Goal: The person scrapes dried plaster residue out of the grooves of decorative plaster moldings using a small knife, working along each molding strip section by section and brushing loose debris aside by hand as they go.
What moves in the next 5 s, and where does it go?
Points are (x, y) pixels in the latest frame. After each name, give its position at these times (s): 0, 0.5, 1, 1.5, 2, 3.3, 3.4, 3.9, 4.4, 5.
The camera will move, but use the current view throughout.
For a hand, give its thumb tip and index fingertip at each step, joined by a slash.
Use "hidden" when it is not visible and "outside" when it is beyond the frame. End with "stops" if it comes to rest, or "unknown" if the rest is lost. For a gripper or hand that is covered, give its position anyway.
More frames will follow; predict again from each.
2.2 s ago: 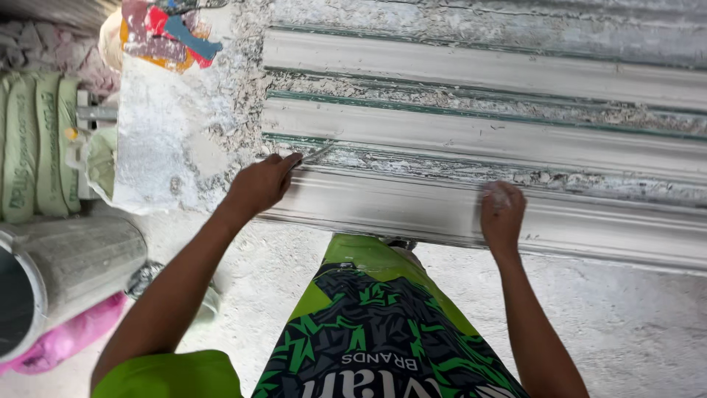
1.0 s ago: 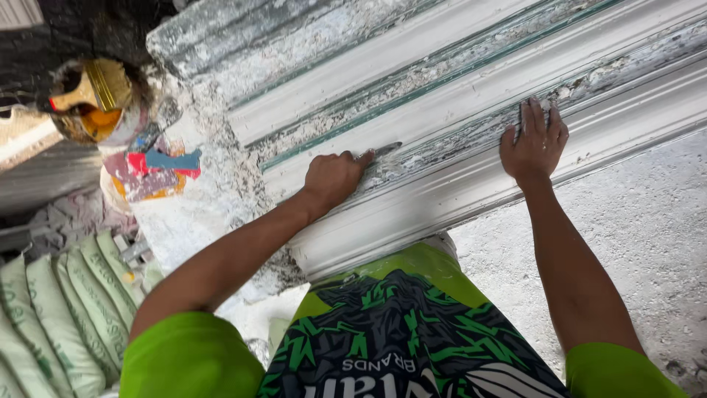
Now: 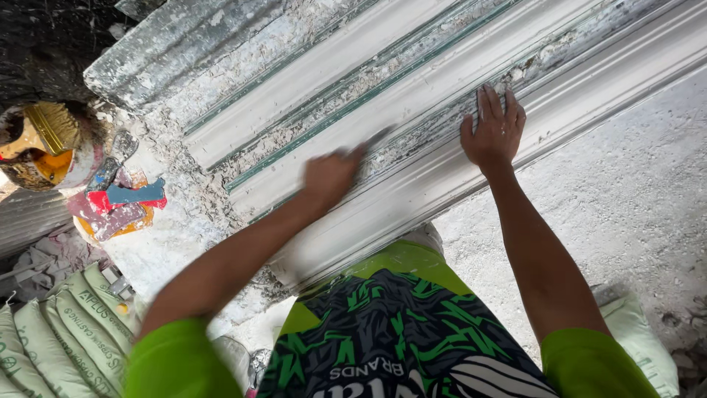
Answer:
small metal scraping knife: (371, 142) (327, 170) (369, 143) (431, 107) (402, 117) (442, 95) (422, 106) (444, 98) (477, 76) (471, 81)
left hand: (350, 168)/(362, 141) (313, 196)/(321, 171) (351, 165)/(365, 143) (408, 128)/(419, 112) (385, 138)/(396, 118) (413, 126)/(425, 101) (406, 131)/(419, 108) (417, 127)/(432, 106) (449, 99)/(457, 84) (432, 99)/(456, 82)
right hand: (471, 117)/(483, 92) (470, 119)/(483, 91) (466, 119)/(480, 92) (461, 125)/(473, 99) (452, 126)/(465, 100) (542, 66)/(567, 36) (542, 69)/(565, 38) (543, 73)/(564, 44) (544, 78)/(561, 52) (542, 77)/(562, 46)

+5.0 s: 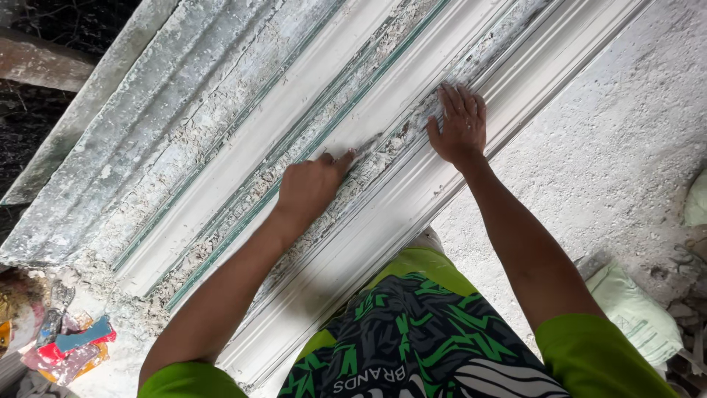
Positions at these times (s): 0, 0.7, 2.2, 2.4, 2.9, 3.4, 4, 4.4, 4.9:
small metal scraping knife: (361, 149) (353, 183) (401, 134) (427, 105) (386, 134) (415, 101) (492, 30) outside (478, 33)
left hand: (330, 175)/(348, 153) (336, 211)/(347, 186) (384, 156)/(383, 145) (422, 128)/(420, 133) (375, 159)/(381, 133) (391, 138)/(404, 103) (474, 55)/(474, 37) (513, 9)/outside (463, 59)/(474, 29)
right hand: (434, 117)/(443, 85) (433, 114)/(444, 84) (430, 114)/(441, 83) (425, 121)/(442, 90) (459, 113)/(459, 93) outside outside outside outside

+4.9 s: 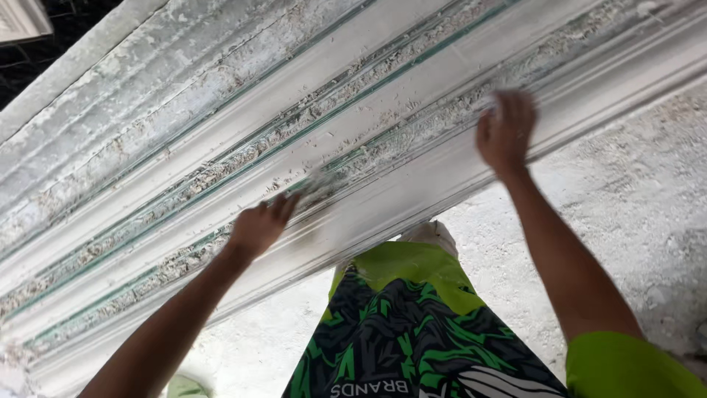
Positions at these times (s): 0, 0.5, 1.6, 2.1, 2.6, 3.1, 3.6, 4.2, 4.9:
small metal scraping knife: (309, 189) (445, 115) (457, 107) (500, 82) (513, 65) (520, 57) (518, 58) outside (606, 5)
left hand: (289, 207)/(303, 187) (428, 124)/(431, 117) (437, 124)/(447, 103) (468, 106)/(469, 97) (491, 85)/(491, 79) (490, 89)/(499, 69) (502, 88)/(512, 61) (596, 13)/outside (589, 25)/(593, 8)
right hand: (477, 109)/(483, 90) (491, 90)/(507, 61) (595, 28)/outside (600, 28)/outside (602, 30)/outside (600, 34)/outside (606, 29)/outside outside outside

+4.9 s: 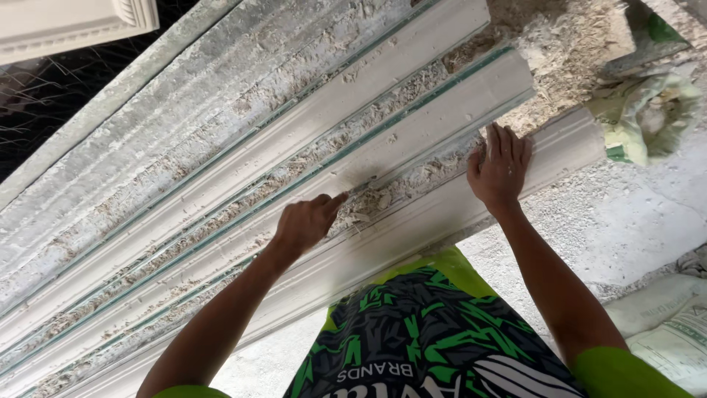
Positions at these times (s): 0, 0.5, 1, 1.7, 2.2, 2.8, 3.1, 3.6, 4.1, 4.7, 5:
small metal scraping knife: (356, 190) (358, 183) (361, 189) (363, 200) (375, 196) (380, 190) (390, 184) (388, 191) (371, 199) (460, 148) (525, 105)
left hand: (340, 209)/(347, 192) (348, 189)/(351, 183) (343, 210)/(350, 193) (338, 222)/(351, 200) (347, 219)/(360, 201) (354, 211)/(365, 196) (359, 208)/(371, 190) (379, 198)/(392, 179) (351, 212)/(367, 191) (456, 157)/(455, 144) (510, 125)/(510, 111)
right hand: (480, 149)/(492, 126) (478, 150)/(491, 128) (477, 147)/(494, 126) (479, 141)/(494, 117) (480, 143)/(494, 118) (485, 140)/(498, 115) (484, 140)/(496, 114) (483, 141)/(494, 116) (479, 143)/(488, 122) (468, 145)/(479, 135) (462, 147)/(477, 131)

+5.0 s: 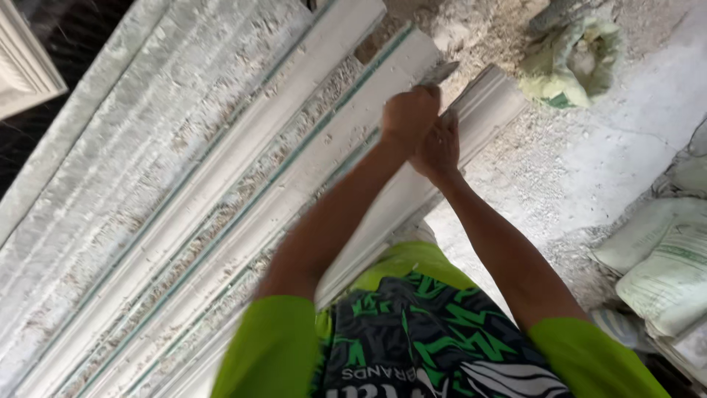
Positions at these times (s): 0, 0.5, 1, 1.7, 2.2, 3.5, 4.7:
small metal scraping knife: (437, 76) (397, 111) (386, 139) (269, 276) outside outside outside
left hand: (429, 98)/(426, 86) (380, 136)/(386, 116) (375, 159)/(377, 136) (287, 294)/(270, 287) outside outside outside
right hand: (399, 131)/(409, 113) (407, 128)/(411, 114) (407, 126)/(413, 114) (383, 132)/(383, 125) (255, 336)/(248, 333) outside outside

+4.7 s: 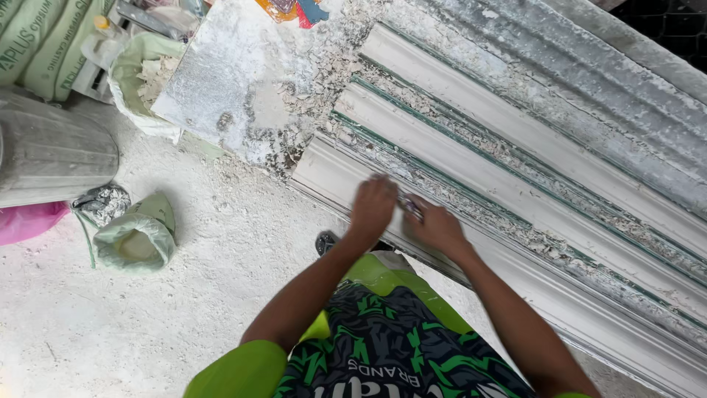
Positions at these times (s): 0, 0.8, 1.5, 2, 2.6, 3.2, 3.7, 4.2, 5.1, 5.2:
small metal scraping knife: (404, 201) (379, 188) (334, 148) (343, 153) (404, 183) (354, 157) (384, 181) (347, 161) (358, 190) (413, 220)
left hand: (390, 198)/(391, 185) (361, 183)/(357, 170) (333, 172)/(318, 151) (327, 166)/(310, 144) (334, 173)/(319, 154) (338, 175)/(344, 162) (362, 184)/(374, 181) (330, 163)/(346, 159) (326, 177)/(351, 181) (379, 210)/(403, 208)
right hand: (408, 218)/(410, 198) (375, 204)/(377, 180) (345, 163)/(341, 163) (350, 165)/(347, 163) (413, 190)/(413, 194) (379, 220)/(384, 200) (492, 262)/(522, 286) (484, 268)/(510, 286) stops

